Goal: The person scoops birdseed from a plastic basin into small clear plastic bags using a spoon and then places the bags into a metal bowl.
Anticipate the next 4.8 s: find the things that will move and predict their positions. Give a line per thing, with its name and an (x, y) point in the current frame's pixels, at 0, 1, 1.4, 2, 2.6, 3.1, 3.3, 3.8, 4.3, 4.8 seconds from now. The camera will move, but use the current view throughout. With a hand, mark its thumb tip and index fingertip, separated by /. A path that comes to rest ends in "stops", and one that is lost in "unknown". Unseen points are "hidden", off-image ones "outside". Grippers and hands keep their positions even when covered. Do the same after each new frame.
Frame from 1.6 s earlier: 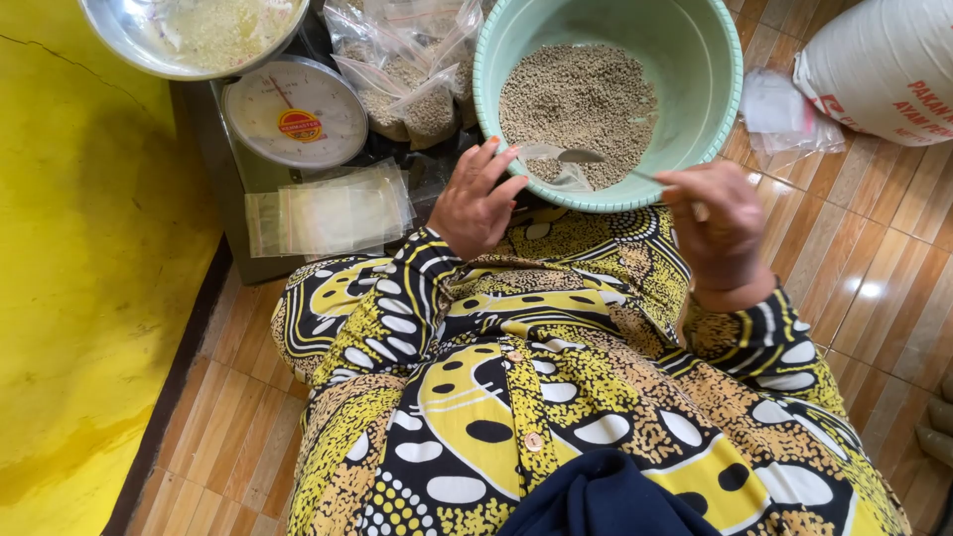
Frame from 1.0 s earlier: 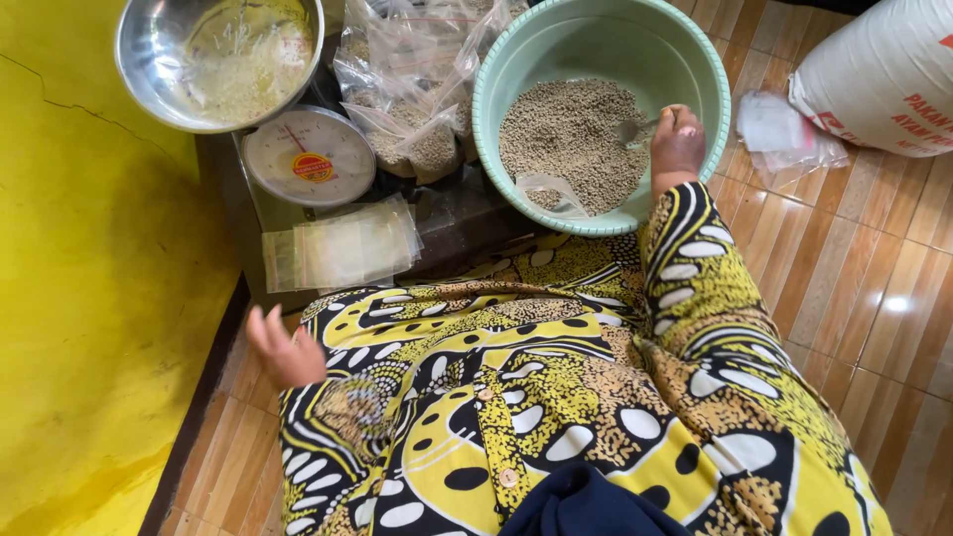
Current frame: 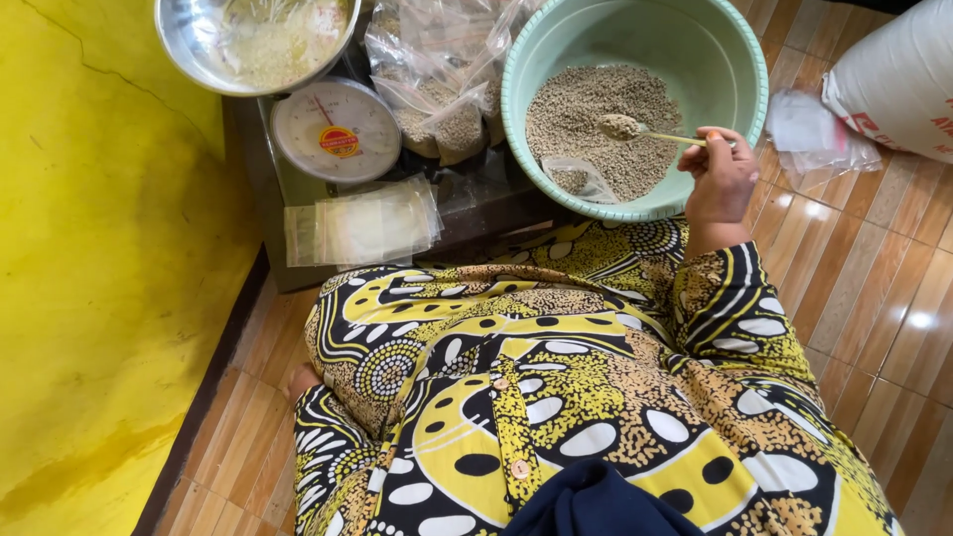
metal spoon: (658, 136) (689, 157) (681, 164) (634, 172) (685, 139) (648, 143) (643, 133) (677, 145) (681, 171) (648, 192)
small clear zip bag: (578, 180) (578, 180) (590, 169) (599, 166) (588, 185) stops
left hand: (301, 372)/(301, 370) (541, 205)/(554, 184) (570, 185)/(577, 172) (575, 176)/(577, 173) (559, 202)/(573, 189) (424, 251)/(423, 239) (379, 256)/(377, 245) (380, 257)/(383, 249) stops
right hand: (717, 135)/(706, 129) (761, 160)/(750, 158) (758, 160)/(746, 163) (653, 184)/(648, 174) (700, 132)/(701, 136) (674, 129)/(669, 129) (698, 123)/(691, 122) (735, 151)/(726, 145) (751, 176)/(741, 173) (710, 187)/(699, 183)

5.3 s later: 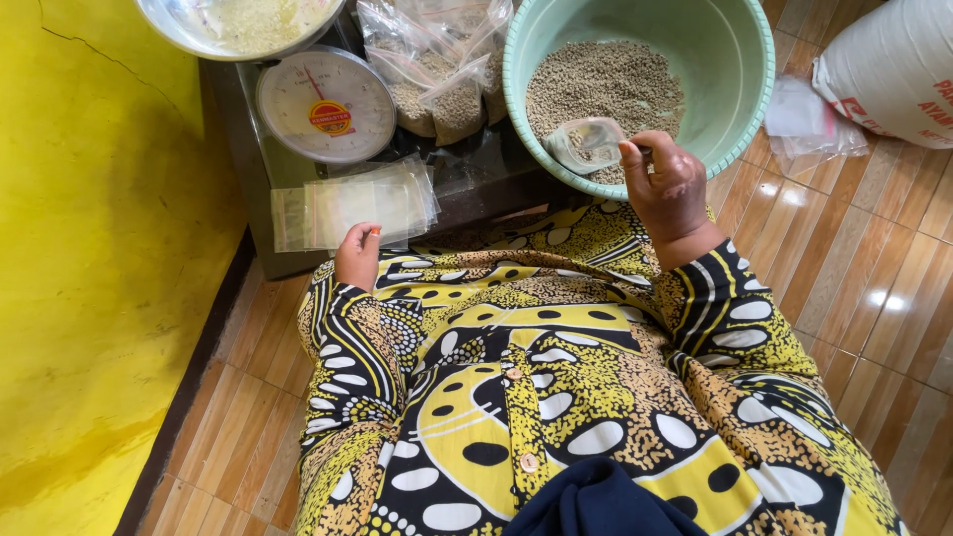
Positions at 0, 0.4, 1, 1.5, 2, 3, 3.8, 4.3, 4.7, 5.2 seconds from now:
metal spoon: (610, 144) (675, 139) (642, 113) (641, 106) (686, 126) (637, 167) (693, 109) (638, 118) (652, 116) (684, 138)
right hand: (624, 140)/(633, 144) (758, 129)/(744, 138) (662, 104)/(654, 101) (691, 99)/(680, 96) (746, 128)/(735, 125) (714, 150)/(692, 163) (738, 95)/(723, 97) (682, 108)/(668, 103) (712, 113)/(697, 109) (752, 137)/(739, 136)

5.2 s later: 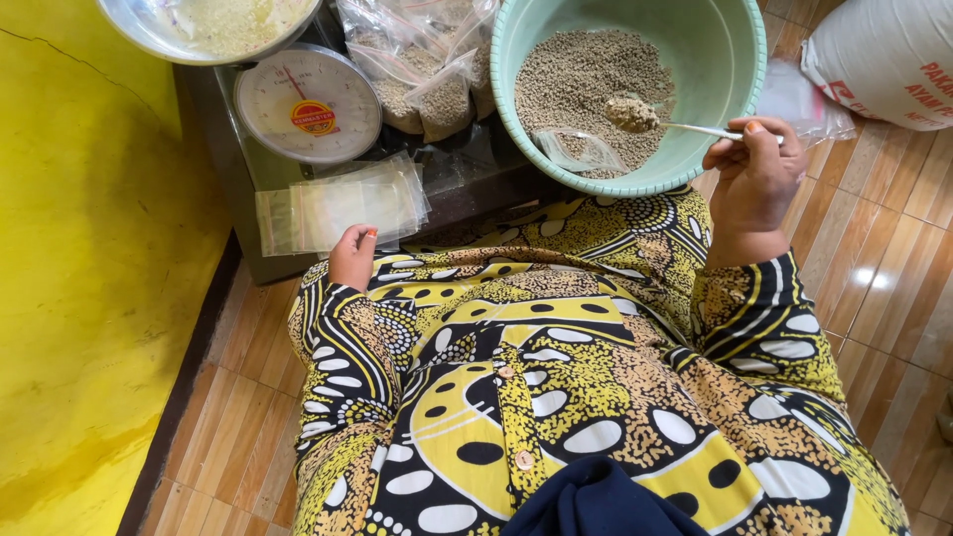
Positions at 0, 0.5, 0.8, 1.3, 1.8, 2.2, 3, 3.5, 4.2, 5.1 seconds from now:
metal spoon: (685, 127) (660, 159) (643, 153) (709, 100) (629, 115) (621, 101) (686, 129) (659, 159) (670, 133) (634, 120)
right hand: (753, 126)/(740, 124) (727, 153)/(716, 154) (719, 134)/(696, 146) (793, 100)/(771, 104) (644, 100)/(635, 102) (680, 97)/(668, 89) (756, 133)/(744, 123) (727, 153)/(718, 149) (718, 144)/(707, 146) (674, 105)/(662, 102)

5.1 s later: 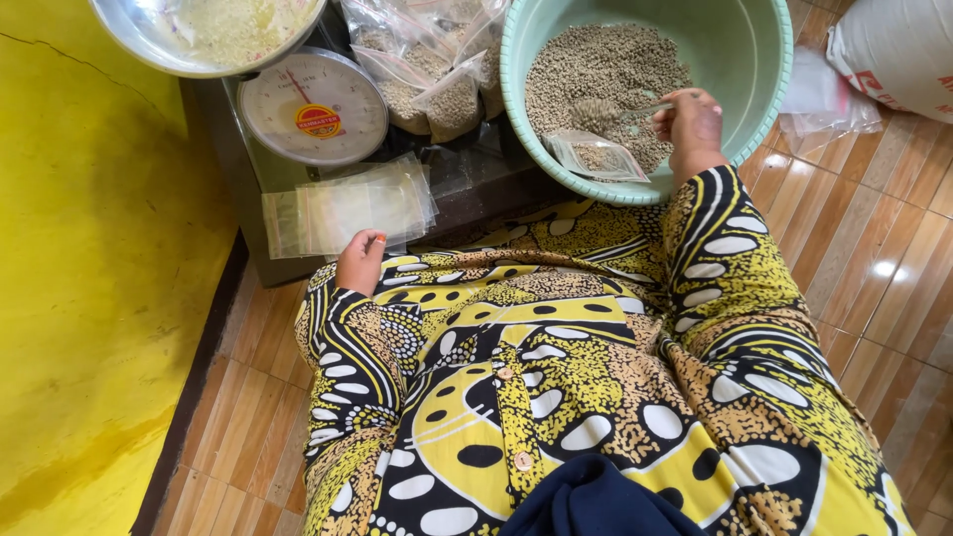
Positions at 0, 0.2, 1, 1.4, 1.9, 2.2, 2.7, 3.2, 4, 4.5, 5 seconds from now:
metal spoon: (637, 113) (637, 96) (700, 127) (658, 153) (708, 114) (688, 112) (628, 111) (665, 108) (680, 155) (655, 152) (691, 107)
right hand: (677, 97)/(665, 95) (700, 97)/(689, 87) (776, 124)/(765, 118) (723, 132)/(714, 137) (815, 96)/(789, 112) (722, 97)/(717, 97) (661, 98)/(648, 95) (720, 106)/(710, 100) (741, 145)/(734, 144) (722, 126)/(706, 140) (725, 102)/(711, 94)

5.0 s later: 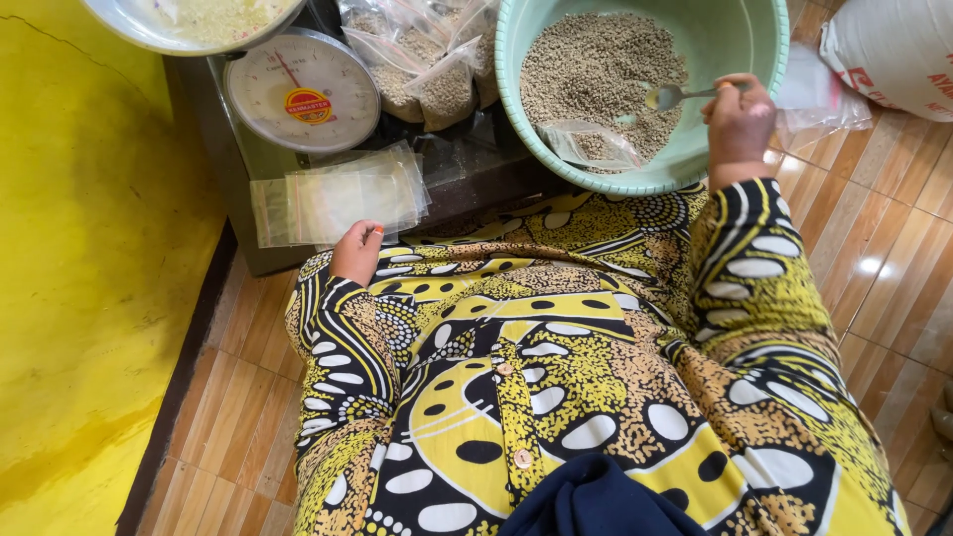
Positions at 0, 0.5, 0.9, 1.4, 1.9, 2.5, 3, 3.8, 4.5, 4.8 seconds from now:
metal spoon: (691, 95) (624, 94) (663, 102) (694, 129) (645, 137) (713, 78) (610, 97) (682, 103) (666, 156) (643, 140)
right hand: (725, 91)/(711, 83) (677, 83)/(660, 80) (718, 99)/(704, 93) (764, 124)/(754, 122) (686, 127)/(679, 126) (751, 77)/(734, 75) (635, 89)/(622, 84) (746, 96)/(735, 94) (733, 145)/(725, 144) (719, 111)/(701, 126)

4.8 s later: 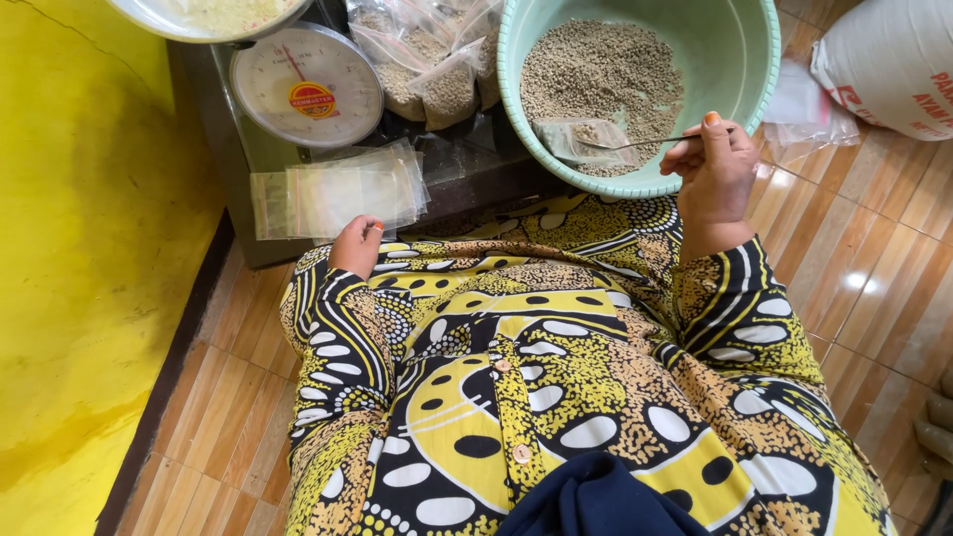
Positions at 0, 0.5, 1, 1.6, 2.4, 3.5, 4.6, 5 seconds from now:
metal spoon: (643, 143) (710, 130) (648, 152) (622, 150) (660, 106) (627, 116) (674, 89) (711, 64)
small clear zip bag: (584, 143) (584, 143) (613, 110) (596, 97) (582, 127) (599, 142) (605, 121) (606, 119)
left hand: (381, 230)/(382, 226) (556, 180)/(567, 169) (586, 123)/(577, 121) (557, 96)/(559, 92) (563, 139)/(558, 135) (565, 170)/(568, 162) (571, 132)/(575, 125) (572, 138)/(575, 129)
right hand: (718, 116)/(700, 131) (786, 135)/(773, 140) (670, 162)/(668, 158) (636, 163)/(636, 155) (694, 127)/(689, 115) (648, 96)/(638, 103) (745, 65)/(727, 70) (748, 54)/(744, 62)

